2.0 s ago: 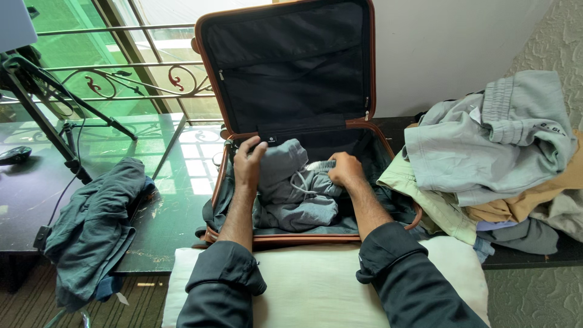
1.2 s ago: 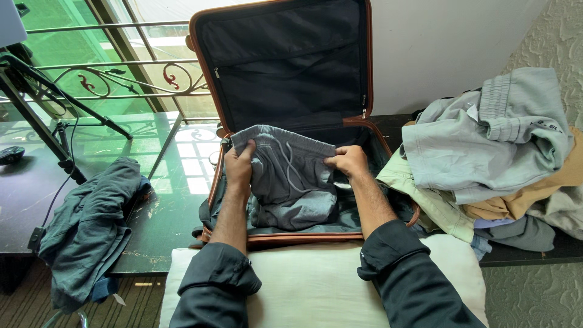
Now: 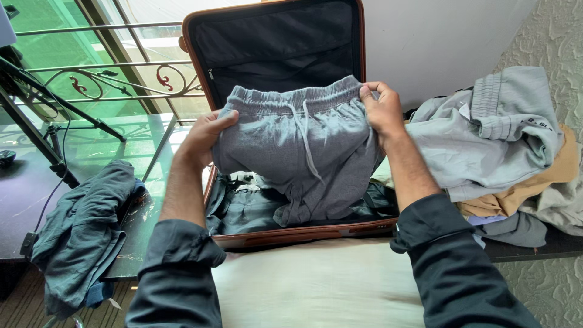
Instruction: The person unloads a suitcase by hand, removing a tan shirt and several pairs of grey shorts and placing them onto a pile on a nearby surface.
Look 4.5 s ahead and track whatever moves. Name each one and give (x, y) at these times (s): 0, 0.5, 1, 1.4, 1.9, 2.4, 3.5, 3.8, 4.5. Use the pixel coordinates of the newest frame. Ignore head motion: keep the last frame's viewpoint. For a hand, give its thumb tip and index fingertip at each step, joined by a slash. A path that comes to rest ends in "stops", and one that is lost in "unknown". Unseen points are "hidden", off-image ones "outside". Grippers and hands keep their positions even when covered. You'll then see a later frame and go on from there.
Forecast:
dark grey drawstring shorts: (301, 146) (292, 168) (295, 174) (296, 191) (297, 176) (301, 161) (332, 160) (323, 174) (352, 143)
left hand: (234, 114)/(241, 118) (231, 116)/(223, 106) (241, 149)/(242, 138) (257, 183)/(247, 157) (241, 167)/(234, 165) (234, 124)/(239, 130) (325, 133)/(319, 127) (305, 137)/(321, 150) (342, 131)/(334, 122)
right hand: (360, 87)/(358, 87) (359, 131)/(355, 93) (360, 125)/(354, 121) (342, 191)/(336, 155) (351, 157)/(350, 155) (359, 113)/(357, 118) (351, 135)/(351, 108) (326, 177)/(337, 134) (368, 134)/(363, 131)

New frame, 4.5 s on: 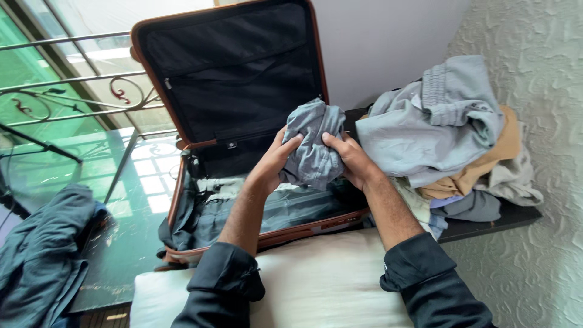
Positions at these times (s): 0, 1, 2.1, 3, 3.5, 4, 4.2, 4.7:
dark grey drawstring shorts: (312, 146) (468, 87) (476, 109) (476, 109) (476, 109) (476, 109) (476, 109) (481, 115)
left hand: (300, 135)/(293, 126) (471, 97)/(456, 70) (368, 122)/(363, 96) (271, 193)/(261, 171) (300, 158)/(285, 141) (376, 123)/(372, 98) (422, 113)/(424, 81) (476, 129)/(479, 96)
right hand: (326, 135)/(323, 133) (483, 89)/(508, 68) (384, 111)/(384, 86) (286, 189)/(282, 163) (301, 156)/(301, 138) (381, 122)/(382, 101) (435, 107)/(433, 88) (483, 119)/(536, 102)

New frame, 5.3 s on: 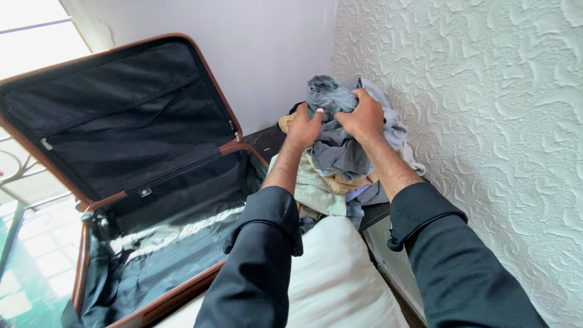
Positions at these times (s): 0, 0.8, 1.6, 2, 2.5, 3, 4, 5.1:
dark grey drawstring shorts: (333, 114) (168, 189) (175, 194) (184, 205) (191, 201) (189, 197) (208, 208) (193, 208)
left hand: (330, 101)/(311, 90) (148, 173)/(141, 167) (130, 156)/(120, 151) (157, 162)/(142, 150) (181, 197)/(166, 180) (179, 202)/(178, 192) (139, 248)/(148, 216) (120, 207)/(117, 217)
right hand: (339, 114)/(353, 93) (159, 182)/(165, 172) (196, 166)/(187, 146) (160, 174)/(152, 152) (157, 151)/(155, 151) (153, 140)/(150, 140) (234, 150)/(229, 153) (210, 156)/(215, 159)

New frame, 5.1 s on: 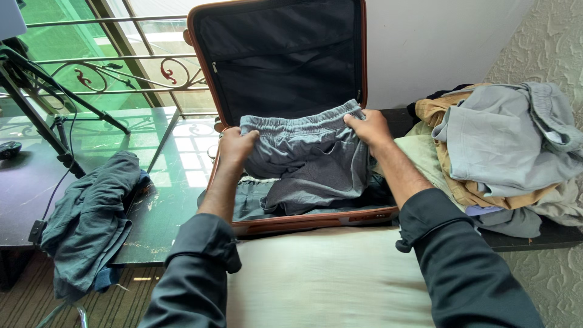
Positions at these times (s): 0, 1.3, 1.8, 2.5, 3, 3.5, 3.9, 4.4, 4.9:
dark grey drawstring shorts: (308, 159) (306, 141) (311, 141) (305, 154) (308, 142) (307, 121) (308, 92) (311, 149) (313, 160)
left hand: (257, 134)/(250, 141) (287, 103)/(287, 99) (297, 125)/(296, 124) (279, 110)/(279, 125) (294, 118)/(273, 106) (289, 101)/(270, 78) (285, 73)/(276, 68) (295, 127)/(283, 119) (297, 149)/(287, 138)
right hand: (345, 118)/(346, 122) (320, 112)/(320, 110) (322, 103)/(330, 101) (328, 128)/(327, 118) (324, 104)/(335, 93) (324, 104)/(339, 68) (329, 73)/(344, 48) (329, 118)/(332, 111) (334, 159)/(324, 114)

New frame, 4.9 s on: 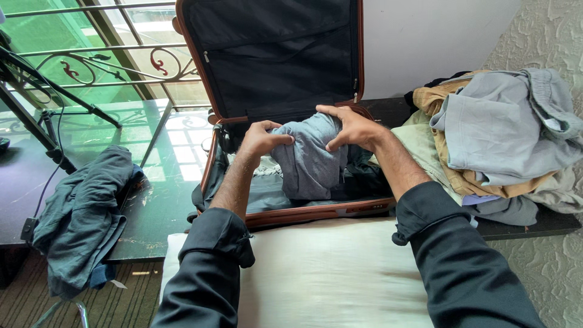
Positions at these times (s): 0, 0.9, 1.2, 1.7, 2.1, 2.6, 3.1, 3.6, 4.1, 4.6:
dark grey drawstring shorts: (310, 153) (307, 147) (303, 147) (307, 145) (308, 147) (303, 145) (295, 143) (289, 144) (260, 137) (253, 130)
left hand: (292, 142)/(282, 131) (290, 138)/(277, 128) (281, 124)/(266, 128) (300, 138)/(262, 111) (295, 158)/(280, 109) (286, 137)/(283, 139) (279, 130)/(251, 129) (277, 137)/(274, 139) (239, 128)/(232, 129) (252, 148)/(246, 125)
right hand: (330, 152)/(320, 105) (326, 118)/(327, 124) (316, 126)/(327, 112) (320, 125)/(338, 109) (327, 122)/(330, 128) (329, 117)/(330, 140) (300, 135)/(311, 127) (306, 135)/(306, 129) (278, 142)/(285, 125) (272, 132)/(274, 116)

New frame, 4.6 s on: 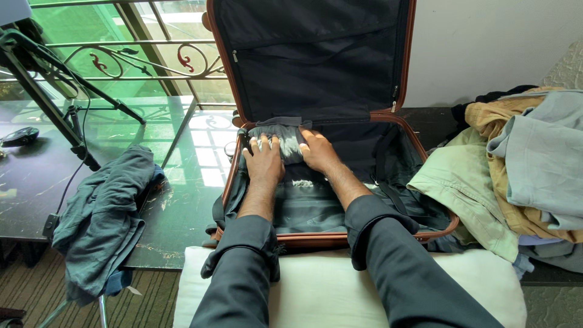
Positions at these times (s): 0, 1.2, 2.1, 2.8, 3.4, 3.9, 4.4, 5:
light grey shorts with black lettering: (545, 150) (545, 150) (580, 160) (449, 156) (380, 172) (324, 178) (324, 173) (327, 165)
left hand: (278, 162)/(274, 136) (430, 157)/(439, 130) (502, 160)/(495, 137) (367, 135)/(371, 139) (312, 159)/(310, 155) (329, 174)/(306, 179) (317, 179)/(312, 168) (284, 146)/(283, 141)
right hand: (303, 145)/(305, 128) (447, 144)/(451, 126) (560, 161)/(576, 149) (376, 164)/(374, 149) (347, 175)/(335, 172) (349, 162)/(364, 150) (365, 171)/(371, 152) (371, 170)/(370, 151)

